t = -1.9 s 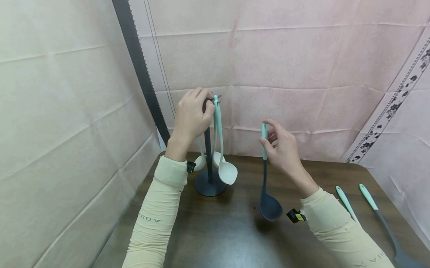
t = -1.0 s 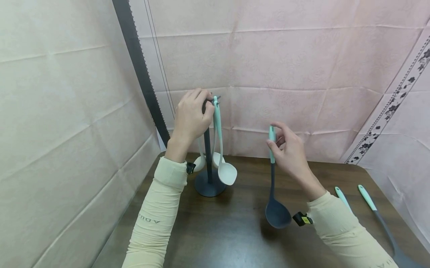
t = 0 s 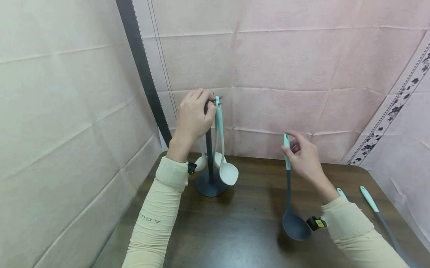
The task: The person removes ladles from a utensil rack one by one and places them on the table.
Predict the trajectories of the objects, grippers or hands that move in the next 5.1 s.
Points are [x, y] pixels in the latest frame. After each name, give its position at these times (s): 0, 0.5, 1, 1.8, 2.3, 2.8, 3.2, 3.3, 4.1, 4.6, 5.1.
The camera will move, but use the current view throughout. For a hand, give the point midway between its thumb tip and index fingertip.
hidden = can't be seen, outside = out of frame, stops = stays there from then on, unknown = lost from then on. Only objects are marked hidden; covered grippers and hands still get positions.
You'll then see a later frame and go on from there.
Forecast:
dark gray ladle with mint handle: [289, 191] [296, 194] [300, 198] [308, 202] [315, 206] [322, 211] [324, 214] [325, 215] [331, 220] [333, 222] [335, 224]
right hand: [282, 139] [287, 142] [291, 146] [298, 150] [302, 154] [308, 160] [311, 163] [311, 164] [315, 172] [318, 176] [320, 180]

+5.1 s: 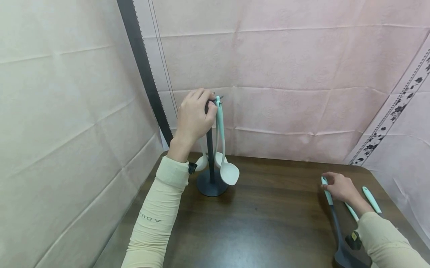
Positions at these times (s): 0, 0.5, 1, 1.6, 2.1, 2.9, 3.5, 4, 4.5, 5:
right hand: [322, 180] [322, 184] [320, 185] [320, 187] [319, 188] stops

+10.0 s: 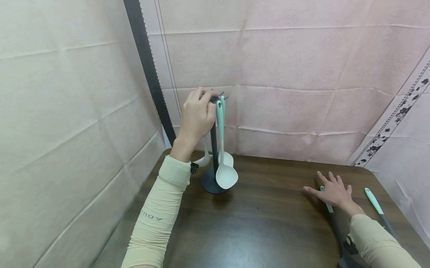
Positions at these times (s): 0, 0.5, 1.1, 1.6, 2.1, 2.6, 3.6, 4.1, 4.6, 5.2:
right hand: [312, 179] [310, 180] [298, 175] [288, 171] [280, 170] unknown

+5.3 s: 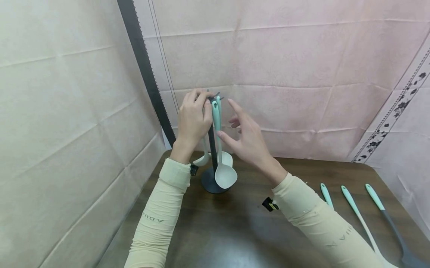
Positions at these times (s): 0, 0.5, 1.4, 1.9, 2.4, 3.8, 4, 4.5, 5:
large white ladle with mint handle: [220, 147] [220, 147] [216, 147] [216, 149] [218, 149] [249, 156] [253, 158] [254, 159] [255, 161]
right hand: [222, 116] [217, 113] [213, 114] [213, 114] [215, 112] [244, 118] [249, 119] [250, 121] [251, 123]

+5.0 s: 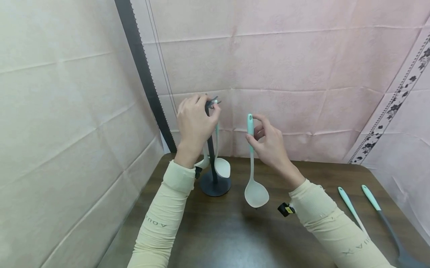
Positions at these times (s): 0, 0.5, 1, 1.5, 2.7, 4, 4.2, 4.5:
large white ladle with mint handle: [252, 163] [256, 164] [262, 163] [270, 167] [281, 179] [294, 195] [296, 198] [298, 200]
right hand: [247, 125] [251, 127] [259, 126] [267, 129] [277, 139] [288, 153] [289, 155] [291, 157]

